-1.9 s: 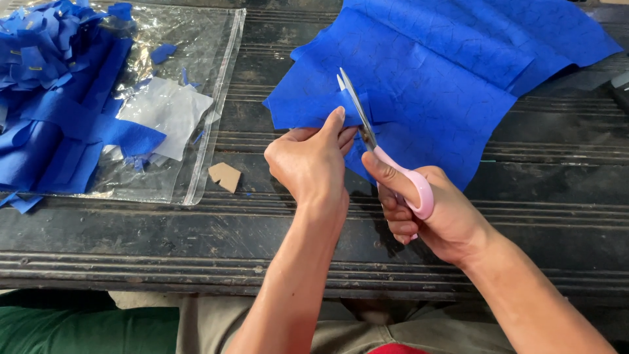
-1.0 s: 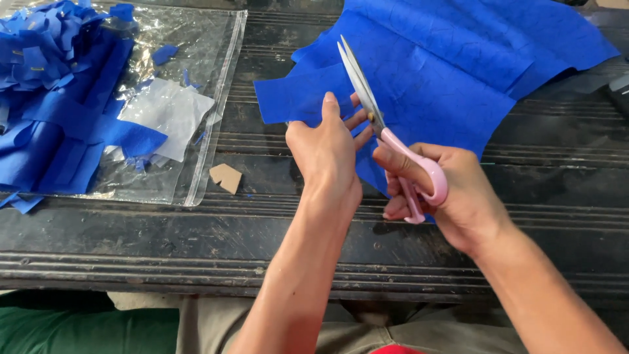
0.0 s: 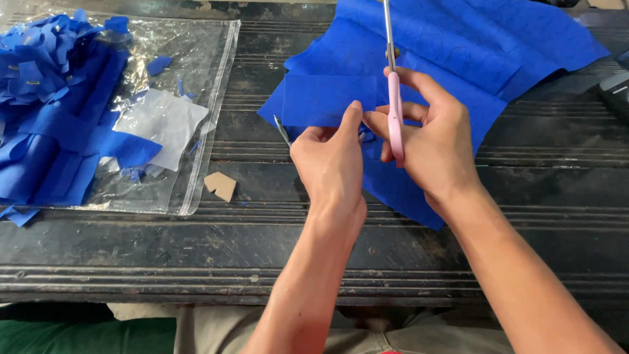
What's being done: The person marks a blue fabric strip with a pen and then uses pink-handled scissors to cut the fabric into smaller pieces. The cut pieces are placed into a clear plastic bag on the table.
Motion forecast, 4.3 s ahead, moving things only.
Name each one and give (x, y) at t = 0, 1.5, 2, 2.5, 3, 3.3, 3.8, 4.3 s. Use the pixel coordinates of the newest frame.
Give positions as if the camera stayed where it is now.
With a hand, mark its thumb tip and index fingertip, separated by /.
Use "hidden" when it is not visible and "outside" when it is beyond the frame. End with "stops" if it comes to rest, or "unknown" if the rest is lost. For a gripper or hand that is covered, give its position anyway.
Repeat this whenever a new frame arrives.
pink-handled scissors: (393, 77) (382, 131) (380, 145) (381, 146) (385, 140) (385, 139) (381, 142) (377, 148)
small blue fabric strip: (329, 99) (308, 59) (312, 57) (320, 62) (342, 70) (343, 67) (334, 69) (330, 76)
left hand: (356, 103)/(353, 131) (321, 65)/(327, 73) (320, 63)/(322, 70) (332, 70)/(333, 78) (350, 78)/(349, 87) (350, 76)/(350, 95) (343, 77)/(343, 94) (338, 82)/(340, 96)
right hand: (363, 114)/(379, 72) (369, 143)/(352, 160) (391, 148)/(356, 171) (389, 153)/(359, 175) (389, 148)/(360, 167) (386, 149)/(361, 168) (374, 156)/(359, 176) (369, 162)/(364, 187)

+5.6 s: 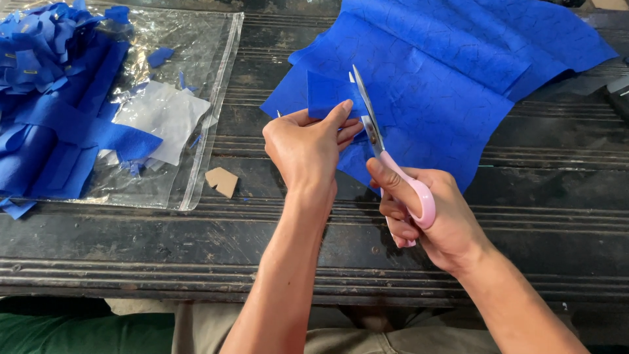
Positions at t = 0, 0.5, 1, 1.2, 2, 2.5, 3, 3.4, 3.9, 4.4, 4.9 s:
small blue fabric strip: (334, 95) (318, 100) (317, 84) (320, 66) (319, 46) (348, 63) (354, 65) (355, 67) (352, 71) stops
left hand: (353, 102)/(348, 116) (334, 105)/(336, 119) (329, 94)/(329, 102) (327, 85)/(333, 89) (323, 67)/(313, 68) (355, 79)/(342, 81) (358, 80)/(345, 81) (358, 81)/(344, 84) (357, 85)/(345, 87) stops
right hand: (370, 162)/(384, 197) (372, 160)/(379, 191) (366, 164)/(366, 195) (370, 163)/(364, 196) (376, 156)/(362, 192) (373, 156)/(363, 191) (375, 161)/(371, 194) (376, 160)/(373, 194) (378, 160)/(373, 196) (376, 162)/(378, 197) (375, 165)/(378, 197)

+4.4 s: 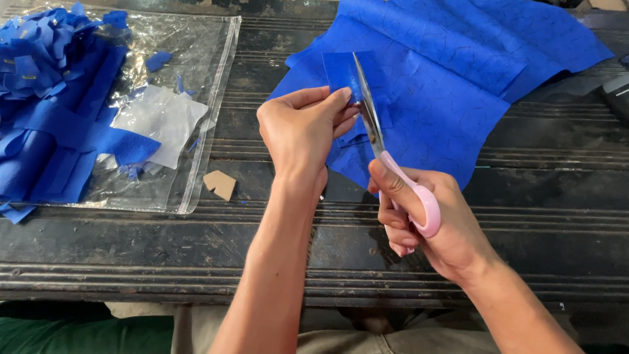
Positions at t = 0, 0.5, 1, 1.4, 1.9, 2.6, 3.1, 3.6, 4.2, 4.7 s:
pink-handled scissors: (381, 154) (381, 155) (380, 157) (383, 156) (382, 157) (381, 159) (380, 163) (421, 83) (404, 90) (429, 101)
small blue fabric strip: (347, 76) (347, 77) (342, 82) (342, 83) (341, 87) (346, 105) (339, 105) (355, 107) (357, 127) (374, 134)
left hand: (351, 87)/(340, 91) (349, 86)/(343, 91) (348, 83)/(337, 90) (351, 89)/(340, 94) (351, 92)/(339, 97) (358, 113)/(351, 117) (349, 114)/(335, 118) (341, 112)/(346, 114) (360, 121)/(361, 122) (368, 125)/(359, 106)
right hand: (372, 164)/(375, 199) (371, 167)/(375, 199) (366, 171)/(376, 202) (371, 170)/(379, 201) (371, 171)/(379, 201) (368, 166)/(379, 199) (370, 169)/(380, 200) (380, 108)/(396, 127) (377, 125)/(390, 110) (386, 132)/(402, 124)

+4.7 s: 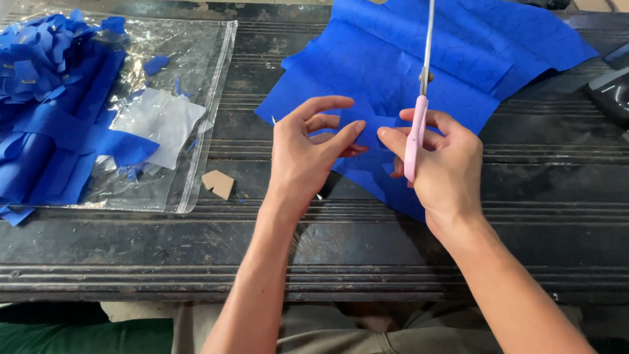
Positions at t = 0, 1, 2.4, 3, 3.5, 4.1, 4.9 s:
pink-handled scissors: (422, 99) (422, 101) (383, 133) (371, 141) (374, 140) (375, 142) (373, 147)
small blue fabric strip: (370, 132) (374, 118) (325, 54) (336, 47) (341, 47) (343, 53) (340, 57)
left hand: (363, 123)/(355, 106) (372, 124)/(367, 121) (331, 60)/(320, 52) (341, 53)/(320, 51) (345, 53)/(319, 52) (347, 58)/(319, 55) (345, 62)/(315, 57)
right hand: (381, 130)/(397, 122) (380, 134)/(397, 128) (363, 153)/(355, 167) (361, 158)/(340, 172) (369, 157)/(342, 171) (367, 162)/(349, 182) (364, 165)/(350, 188)

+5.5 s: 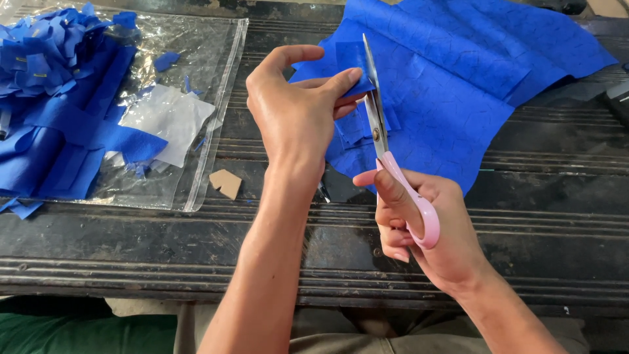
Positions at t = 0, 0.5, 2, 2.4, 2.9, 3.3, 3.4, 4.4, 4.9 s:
pink-handled scissors: (384, 154) (382, 155) (379, 162) (377, 160) (375, 127) (382, 142) (382, 148) (385, 170) (386, 177)
small blue fabric strip: (354, 67) (350, 70) (345, 91) (343, 95) (341, 65) (346, 82) (348, 89) (353, 113) (352, 120)
left hand: (362, 70)/(329, 56) (358, 72)/(326, 60) (355, 86)/(323, 70) (354, 91)/(321, 75) (350, 64)/(319, 50) (357, 80)/(329, 66) (359, 84)/(335, 76) (363, 107)/(344, 103) (362, 112)/(343, 109)
right hand: (377, 172)/(355, 188) (370, 177)/(355, 192) (365, 184)/(356, 196) (365, 182)/(354, 195) (364, 140)/(352, 163) (372, 155)/(359, 178) (372, 163)/(360, 184) (378, 189)/(367, 209) (379, 197)/(367, 216)

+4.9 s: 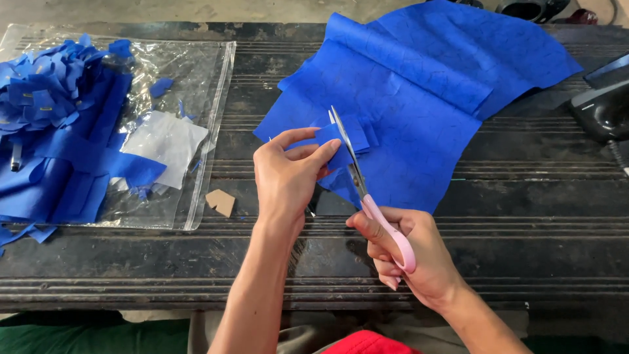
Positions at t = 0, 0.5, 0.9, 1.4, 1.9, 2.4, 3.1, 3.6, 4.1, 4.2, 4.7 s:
pink-handled scissors: (365, 196) (365, 199) (361, 197) (354, 203) (358, 199) (356, 200) (357, 201) (353, 202) (351, 201) stops
small blue fabric strip: (332, 145) (324, 148) (305, 137) (318, 140) (325, 143) (322, 143) (320, 147) (307, 157) (295, 139) (295, 140) (299, 132)
left hand: (340, 139)/(324, 133) (334, 147)/(318, 145) (311, 134)/(304, 134) (325, 141)/(314, 130) (335, 147)/(318, 130) (333, 148)/(315, 131) (329, 149)/(311, 129) (315, 154)/(299, 150) (301, 153)/(291, 163) (302, 150)/(293, 161) (304, 145)/(306, 146)
right hand: (358, 215)/(350, 231) (353, 219)/(349, 232) (351, 220)/(339, 227) (343, 227)/(340, 238) (350, 221)/(338, 231) (350, 220)/(340, 234) (346, 221)/(360, 244) (341, 225)/(358, 245) (336, 226)/(348, 242) (334, 227)/(345, 241) (333, 229)/(342, 243)

